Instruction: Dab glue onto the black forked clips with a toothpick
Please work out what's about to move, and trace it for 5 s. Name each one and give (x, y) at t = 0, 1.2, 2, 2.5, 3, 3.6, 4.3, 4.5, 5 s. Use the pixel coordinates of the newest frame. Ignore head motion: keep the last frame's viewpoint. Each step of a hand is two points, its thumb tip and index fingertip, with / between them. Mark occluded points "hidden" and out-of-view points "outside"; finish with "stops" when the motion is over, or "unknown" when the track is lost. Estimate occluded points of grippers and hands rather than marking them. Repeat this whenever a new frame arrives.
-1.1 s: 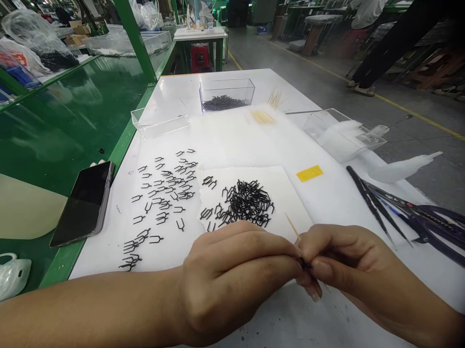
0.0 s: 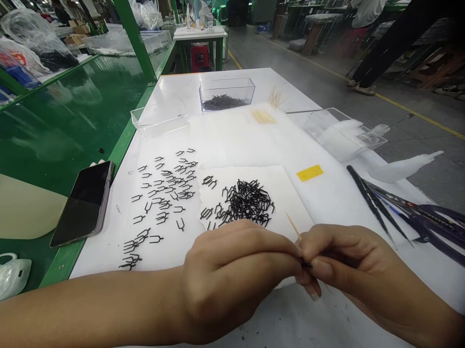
wooden toothpick: (303, 242) (331, 169) (327, 181) (308, 210) (304, 215) (316, 210) (323, 169) (324, 169) (319, 197)
black forked clip: (305, 264) (271, 219) (270, 225) (268, 226) (269, 226) (268, 226) (268, 225) (269, 226) (267, 221)
left hand: (285, 266)/(302, 269) (270, 213)/(268, 222) (270, 226)/(266, 226) (268, 221)/(264, 226) (268, 222)/(264, 225) (269, 224)/(265, 227) (267, 223)/(263, 228) (265, 223)/(264, 227) (265, 220)/(261, 223)
right hand: (304, 265)/(302, 263) (336, 157)/(329, 165) (332, 174)/(313, 184) (310, 202)/(293, 213) (311, 210)/(293, 221) (317, 202)/(298, 212) (334, 160)/(322, 165) (333, 161)/(322, 165) (320, 189)/(301, 200)

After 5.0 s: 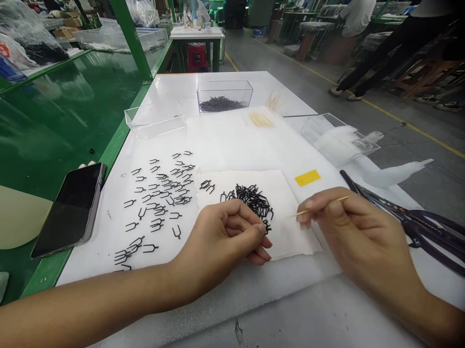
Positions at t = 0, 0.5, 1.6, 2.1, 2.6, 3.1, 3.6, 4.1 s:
wooden toothpick: (320, 206) (306, 218) (311, 216) (333, 209) (318, 218) (315, 222) stops
left hand: (264, 228)/(261, 231) (269, 225)/(263, 232) (266, 227)/(262, 230) (267, 221)/(265, 225) (262, 230)/(270, 237) stops
right hand: (321, 197)/(302, 208) (307, 211)/(292, 224) (313, 209)/(294, 220) (338, 204)/(320, 210) (324, 213)/(303, 218) (317, 215)/(299, 223) stops

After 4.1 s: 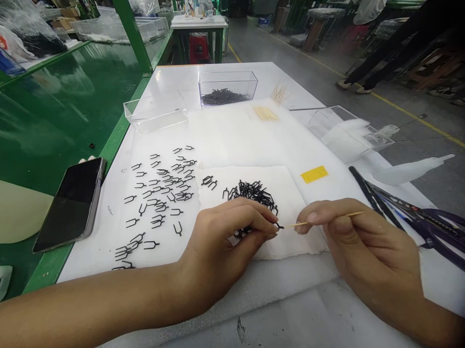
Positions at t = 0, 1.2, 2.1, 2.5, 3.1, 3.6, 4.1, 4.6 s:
wooden toothpick: (323, 220) (355, 207) (355, 209) (346, 204) (350, 206) (362, 210) (357, 215) (350, 215)
black forked clip: (279, 227) (225, 192) (174, 212) stops
left hand: (268, 226)/(275, 239) (217, 196)/(219, 195) (167, 210)/(171, 202) (163, 206)/(169, 199) (203, 206)/(207, 206) (205, 215)/(202, 215) (202, 211)/(201, 216) (210, 218)/(211, 219)
right hand: (327, 214)/(306, 222) (363, 198)/(331, 210) (360, 201)/(326, 210) (355, 196)/(322, 206) (366, 197)/(328, 210) (371, 198)/(336, 211) (372, 204)/(331, 216) (372, 203)/(325, 214)

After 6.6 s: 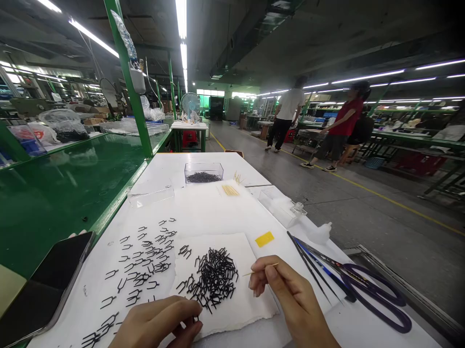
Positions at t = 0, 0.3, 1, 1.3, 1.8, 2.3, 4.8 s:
wooden toothpick: (260, 270) (256, 279) (252, 281) (250, 284) (250, 301) (252, 310) hidden
right hand: (264, 262)/(250, 275) (260, 269)/(247, 290) (256, 277)/(242, 292) (250, 284)/(240, 301) (241, 295)/(230, 309) (242, 301)/(228, 308) (237, 305)/(223, 319)

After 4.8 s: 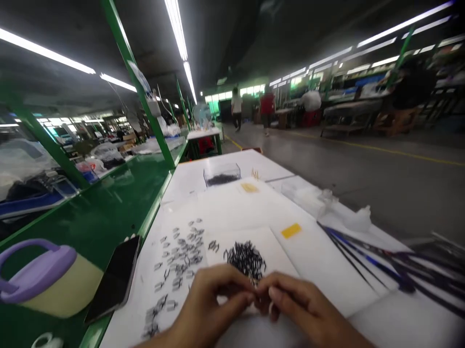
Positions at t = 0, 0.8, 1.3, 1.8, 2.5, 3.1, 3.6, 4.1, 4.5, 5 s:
black forked clip: (257, 296) (260, 306) (260, 309) (260, 310) (260, 310) (258, 311) (260, 307) (263, 309) (264, 311) (262, 312)
left hand: (252, 297)/(255, 299) (261, 303)/(259, 303) (263, 319)/(259, 312) (262, 309)/(260, 315) (260, 306)/(261, 317) (259, 309)/(263, 320) (249, 300)/(255, 305) (254, 312)/(262, 313) (255, 314)/(261, 316) (254, 317)/(261, 319)
right hand: (262, 291)/(253, 306) (259, 302)/(259, 314) (260, 310)/(258, 318) (259, 309)/(257, 315) (257, 312)/(260, 325) (252, 302)/(248, 309) (257, 304)/(255, 310) (260, 310)/(261, 316) (264, 320)/(265, 322) (260, 318)/(261, 323)

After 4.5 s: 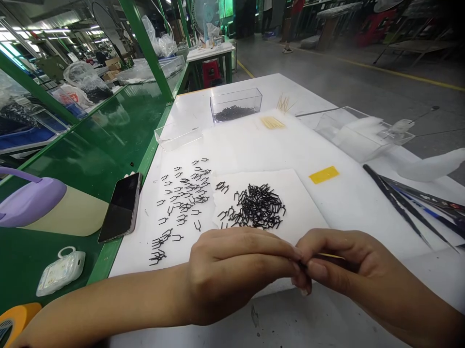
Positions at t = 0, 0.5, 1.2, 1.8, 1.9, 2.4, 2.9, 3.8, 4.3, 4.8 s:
wooden toothpick: (322, 254) (318, 254) (345, 169) (345, 174) (324, 195) (293, 227) (289, 230) (304, 225) (300, 226) (295, 228)
black forked clip: (302, 265) (298, 265) (263, 222) (263, 226) (265, 231) (270, 238) (269, 239) (269, 236) (274, 235) (273, 234)
left hand: (293, 271)/(301, 273) (289, 273)/(297, 273) (256, 221)/(260, 219) (266, 222)/(265, 225) (268, 225)/(267, 231) (273, 233)/(268, 240) (272, 234)/(267, 243) (270, 232)/(266, 238) (270, 240)/(273, 247) (269, 238)/(274, 245)
right hand: (296, 270)/(300, 274) (290, 268)/(291, 272) (353, 153)/(344, 169) (354, 160)/(336, 176) (330, 181)/(316, 197) (301, 213)/(290, 231) (298, 218)/(289, 235) (318, 213)/(304, 226) (313, 216)/(300, 230) (311, 217)/(296, 229)

